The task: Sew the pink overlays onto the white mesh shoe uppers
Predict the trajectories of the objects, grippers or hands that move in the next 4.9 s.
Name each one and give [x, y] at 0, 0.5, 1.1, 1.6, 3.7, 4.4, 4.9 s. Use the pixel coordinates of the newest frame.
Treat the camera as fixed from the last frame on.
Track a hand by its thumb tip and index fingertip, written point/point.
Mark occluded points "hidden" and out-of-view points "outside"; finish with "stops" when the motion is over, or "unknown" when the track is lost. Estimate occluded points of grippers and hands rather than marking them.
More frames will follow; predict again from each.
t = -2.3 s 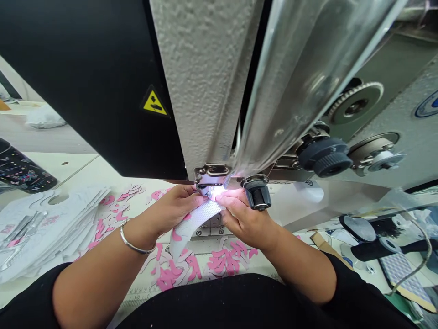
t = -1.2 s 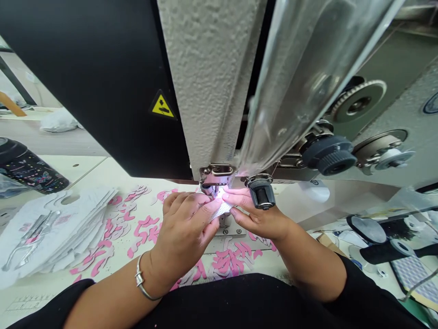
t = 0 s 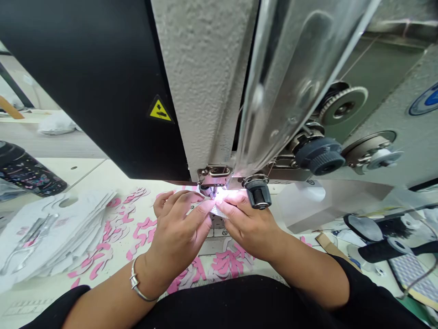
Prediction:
white mesh shoe upper: [218, 203] [220, 204] [218, 205] [220, 202] [194, 182] stops
white mesh shoe upper: [38, 228] [38, 228] [38, 228] [38, 228] hidden [223, 235] [241, 206]
left hand: [205, 212]/[213, 204] [205, 215]/[217, 203] [204, 210]/[214, 204] [204, 199]/[207, 198] unknown
right hand: [227, 216]/[220, 212] [233, 210]/[220, 208] [232, 216]/[222, 218] [226, 214]/[216, 211] [190, 327]/[177, 248] [258, 216]/[250, 207] [256, 184]/[256, 186]

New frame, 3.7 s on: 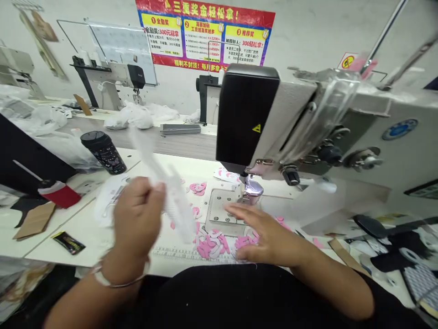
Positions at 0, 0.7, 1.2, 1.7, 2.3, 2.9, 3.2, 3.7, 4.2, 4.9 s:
white mesh shoe upper: hidden [261, 203] [267, 195] [268, 197] [268, 197] [268, 197] [268, 197] [257, 190] [253, 193] [252, 192]
curved pink overlay: hidden hidden hidden hidden [204, 229] [211, 223] [240, 230] [240, 189] [246, 192] [245, 194]
right hand: [239, 253]/[227, 210] [283, 200]/[275, 195] [278, 182]/[277, 184] [300, 199]/[295, 203] [292, 225]/[291, 226] [267, 238]/[269, 243] [240, 235]/[246, 240] [257, 205]/[254, 202] [252, 203]/[249, 199] [253, 203]/[246, 203]

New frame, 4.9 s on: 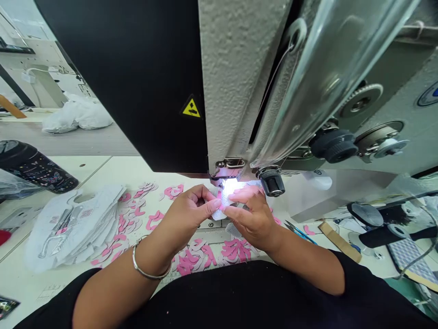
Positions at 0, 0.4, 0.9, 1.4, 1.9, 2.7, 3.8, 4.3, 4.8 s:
white mesh shoe upper: [233, 192] [233, 192] [232, 193] [227, 195] [226, 195] [227, 196] [241, 195] [238, 205] [234, 206]
curved pink overlay: [221, 200] [223, 202] [224, 200] [225, 195] [225, 193] [223, 191] hidden hidden hidden
left hand: [221, 201]/[213, 205] [224, 200]/[212, 199] [224, 198]/[212, 196] [226, 189]/[220, 189] [224, 191]/[217, 191] [225, 193]/[220, 185] [221, 183]/[212, 193] [219, 215]/[214, 215] [220, 202]/[215, 208]
right hand: [233, 210]/[223, 212] [235, 213]/[225, 216] [234, 210]/[225, 212] [237, 204]/[227, 205] [235, 202]/[225, 203] [233, 202]/[228, 203] [233, 207]/[225, 193] [233, 205]/[225, 194] [251, 204]/[243, 195]

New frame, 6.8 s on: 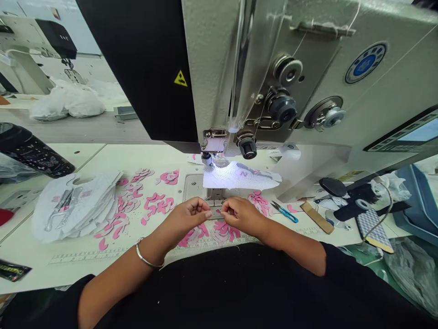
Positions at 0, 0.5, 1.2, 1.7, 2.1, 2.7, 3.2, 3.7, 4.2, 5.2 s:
white mesh shoe upper: [240, 176] [234, 174] [227, 177] [226, 176] [225, 177] [223, 175] [222, 174] [221, 176] [224, 172] [224, 172]
curved pink overlay: [216, 210] [206, 181] [215, 176] [214, 176] [214, 177] [215, 174] [214, 171] stops
left hand: [213, 212]/[208, 211] [205, 176]/[201, 180] [214, 171]/[210, 176] [211, 172]/[207, 175] [213, 174]/[208, 168] [214, 170]/[210, 165] [213, 170]/[210, 164] [212, 170]/[210, 164] [215, 169]/[210, 166] [215, 167]/[209, 166]
right hand: [223, 214]/[224, 214] [234, 196]/[227, 186] [231, 187]/[219, 179] [229, 186]/[218, 182] [230, 186]/[219, 183] [230, 180]/[219, 179] [228, 178]/[219, 177] [229, 177]/[219, 177] [228, 179]/[214, 176] [237, 182]/[216, 176]

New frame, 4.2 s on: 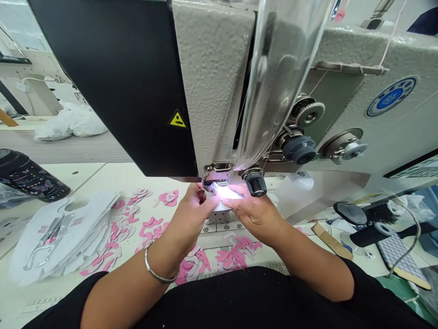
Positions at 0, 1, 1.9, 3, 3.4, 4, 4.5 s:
white mesh shoe upper: [228, 196] [228, 196] [229, 191] [222, 216] [226, 225] [221, 208] [232, 209]
curved pink overlay: [219, 195] [218, 193] hidden [201, 221] [208, 234] [209, 236] [214, 237]
left hand: [218, 196]/[213, 191] [219, 195]/[212, 192] [214, 183]/[207, 190] [194, 210]/[200, 201] [201, 173]/[204, 179] [198, 213]/[188, 211] [130, 218]/[129, 220]
right hand: [233, 207]/[218, 204] [242, 209]/[220, 203] [230, 209]/[220, 197] [252, 205]/[228, 194] [252, 212]/[231, 204] [233, 228]/[225, 201] [253, 242]/[242, 238]

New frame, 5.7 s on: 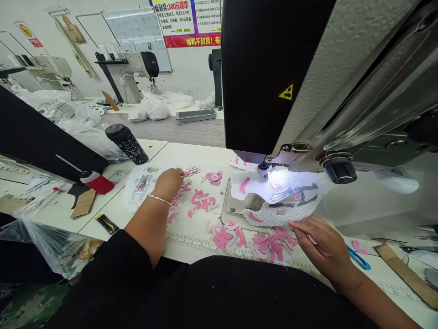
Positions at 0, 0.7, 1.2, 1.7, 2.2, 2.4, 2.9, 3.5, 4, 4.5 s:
white mesh shoe upper: [281, 195] [281, 195] [281, 195] [281, 195] [275, 190] [274, 188] [272, 188] [271, 187] [271, 186] [265, 190]
small pink overlay: hidden hidden [188, 165] [254, 218] [272, 185] [270, 187] stops
right hand: [299, 233]/[289, 225] [295, 234]/[285, 227] [291, 237]/[280, 231] [258, 223]/[261, 227] [283, 201]/[280, 190] [283, 201]/[278, 190] [281, 199]/[271, 192] [280, 199]/[272, 191] [278, 199]/[269, 192] [286, 197]/[274, 195]

